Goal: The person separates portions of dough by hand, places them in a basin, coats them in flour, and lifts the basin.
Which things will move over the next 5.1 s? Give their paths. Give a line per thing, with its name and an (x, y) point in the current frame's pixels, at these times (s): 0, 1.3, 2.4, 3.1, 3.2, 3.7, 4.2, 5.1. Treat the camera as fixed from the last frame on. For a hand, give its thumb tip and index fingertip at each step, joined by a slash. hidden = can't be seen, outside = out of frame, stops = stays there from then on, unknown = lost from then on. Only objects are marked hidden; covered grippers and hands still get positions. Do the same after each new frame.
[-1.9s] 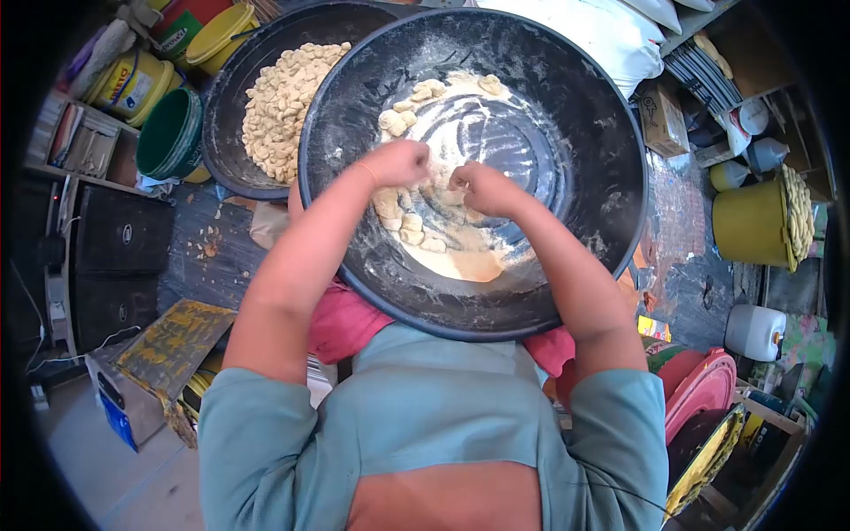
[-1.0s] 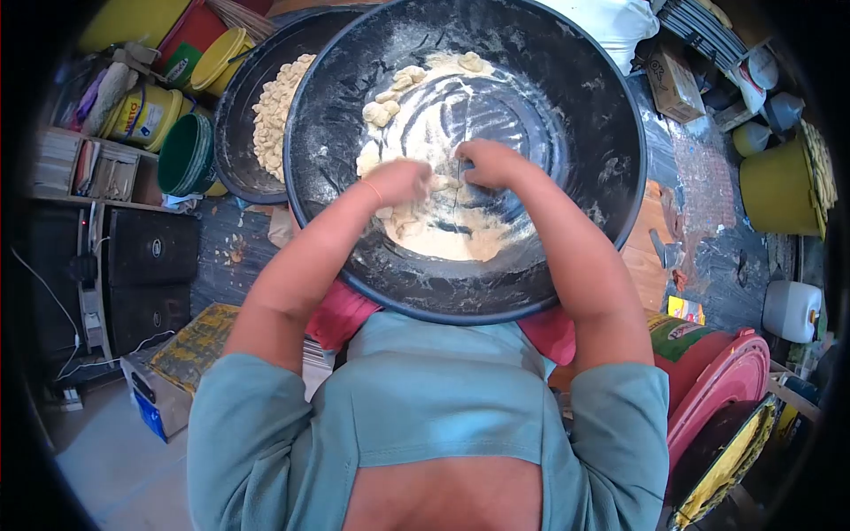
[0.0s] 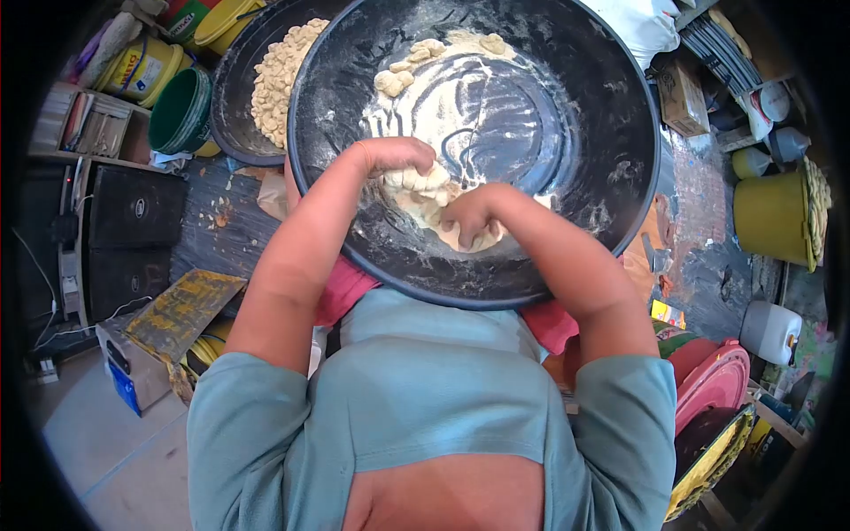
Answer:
large handful of floured dough pieces: (428, 190) (409, 119) (431, 125) (418, 127) (417, 125) (429, 131) (423, 122) (429, 122)
left hand: (424, 173)/(428, 175) (396, 89)/(415, 78) (441, 112)/(444, 108) (426, 97)/(430, 97) (421, 97)/(428, 94) (441, 108)/(440, 99) (433, 96)/(442, 95) (431, 101)/(440, 97)
right hand: (465, 246)/(453, 232) (468, 108)/(463, 95) (475, 110)/(473, 92) (506, 126)/(498, 109) (495, 122)/(491, 110) (431, 133)/(434, 114) (496, 85)/(498, 79) (499, 80)/(492, 81)

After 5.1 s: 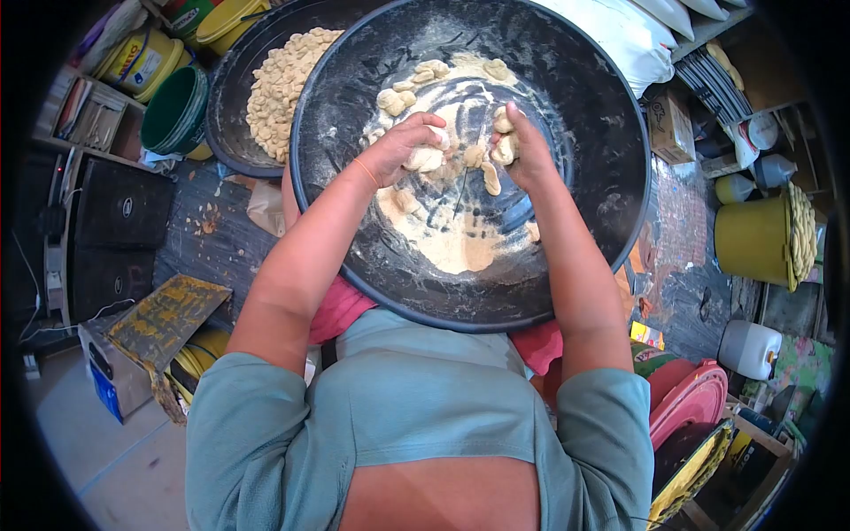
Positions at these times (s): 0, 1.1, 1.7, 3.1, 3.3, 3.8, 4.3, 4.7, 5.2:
large handful of floured dough pieces: (433, 150) (441, 159) (450, 144) (383, 120) (386, 118) (387, 121) (389, 119) (403, 128) (426, 146)
left hand: (438, 130)/(446, 126) (428, 158)/(437, 110) (433, 111)/(450, 133) (360, 86)/(394, 100) (364, 83)/(397, 98) (365, 84)/(400, 100) (367, 84)/(400, 99) (362, 86)/(394, 95) (400, 101)/(407, 101)
right hand: (504, 113)/(497, 113) (435, 171)/(436, 149) (466, 129)/(470, 112) (479, 159)/(485, 141) (483, 155)/(486, 138) (467, 184)/(452, 159) (409, 212)/(392, 195) (422, 148)/(422, 128) (434, 147)/(428, 120)

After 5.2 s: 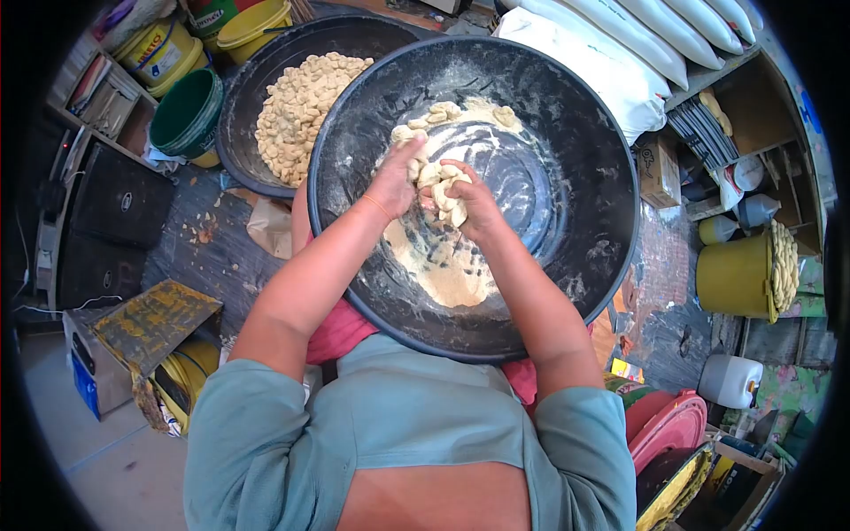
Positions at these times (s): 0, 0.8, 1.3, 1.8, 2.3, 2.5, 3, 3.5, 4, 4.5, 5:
large handful of floured dough pieces: (440, 187) (454, 181) (458, 184) (461, 187) (466, 179) (476, 177) (490, 173) (486, 171) (472, 175) (444, 185) (359, 81)
left hand: (420, 142)/(425, 142) (427, 144)/(438, 149) (429, 169)/(451, 151) (430, 148)/(432, 158) (441, 163)/(447, 155) (441, 171)/(439, 169) (461, 235)/(470, 229) (441, 151)/(445, 160) (444, 142)/(479, 154) (439, 148)/(464, 155) (323, 61)/(357, 57)
right hand: (447, 189)/(443, 162) (459, 175)/(467, 155) (469, 167)/(465, 161) (463, 178)/(462, 160) (475, 173)/(472, 151) (484, 170)/(481, 150) (501, 166)/(500, 148) (498, 163)/(497, 139) (475, 171)/(481, 150) (443, 183)/(450, 142) (479, 160)/(471, 130)

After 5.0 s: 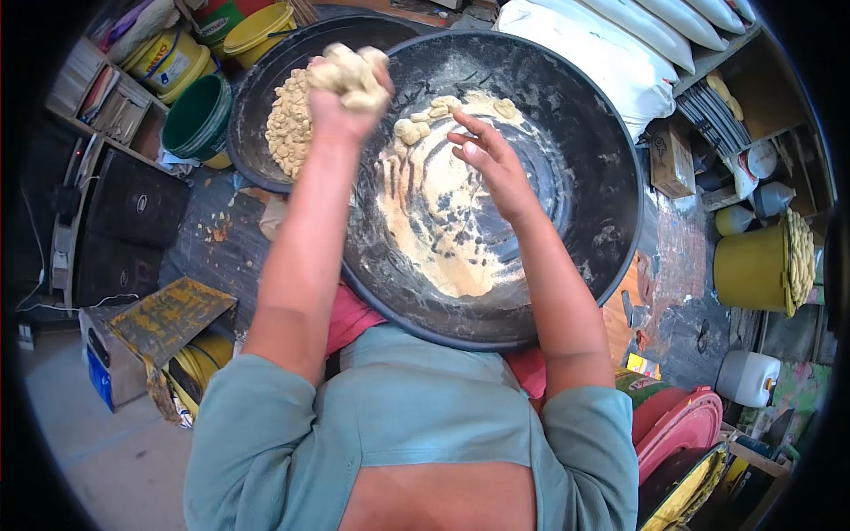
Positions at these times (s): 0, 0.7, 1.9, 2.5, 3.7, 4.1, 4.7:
small handful of floured dough pieces: (429, 117) (419, 123) (453, 173) (456, 224) (441, 185) (402, 211) (434, 268)
left hand: (314, 61)/(345, 55) (410, 125)/(408, 123) (454, 171)/(464, 159) (434, 202)/(439, 194) (424, 133)/(421, 133) (411, 186)/(413, 173) (416, 278)/(421, 267)
right hand: (466, 145)/(460, 117) (428, 208)/(437, 203) (455, 169)/(453, 159) (477, 275)/(478, 251) (477, 165)/(476, 156) (411, 261)/(395, 237) (451, 283)/(430, 263)

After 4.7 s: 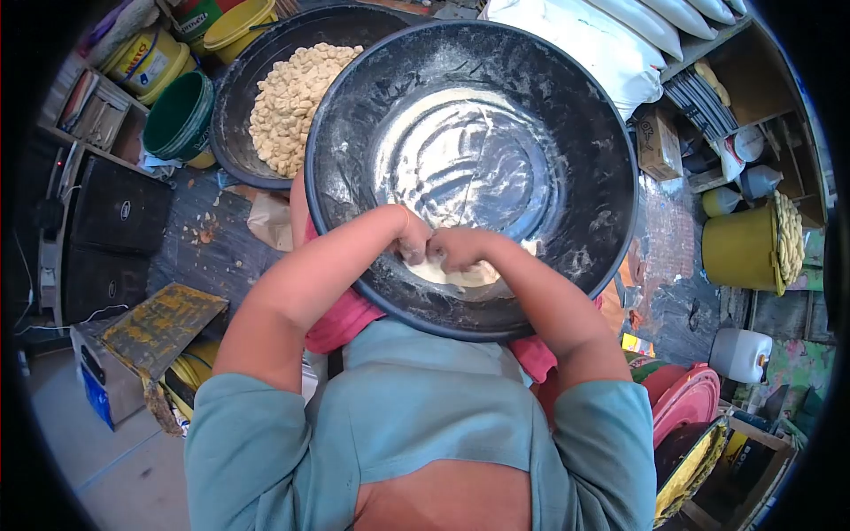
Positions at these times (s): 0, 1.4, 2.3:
large black plastic basin: (471, 179) (471, 179) (630, 167)
small handful of floured dough pieces: (433, 258) (299, 23) hidden
left hand: (415, 269)/(419, 258) (256, 46)/(237, 38) (525, 118)/(532, 120)
right hand: (452, 272)/(428, 253) (406, 33)/(404, 2) (698, 276)/(698, 265)

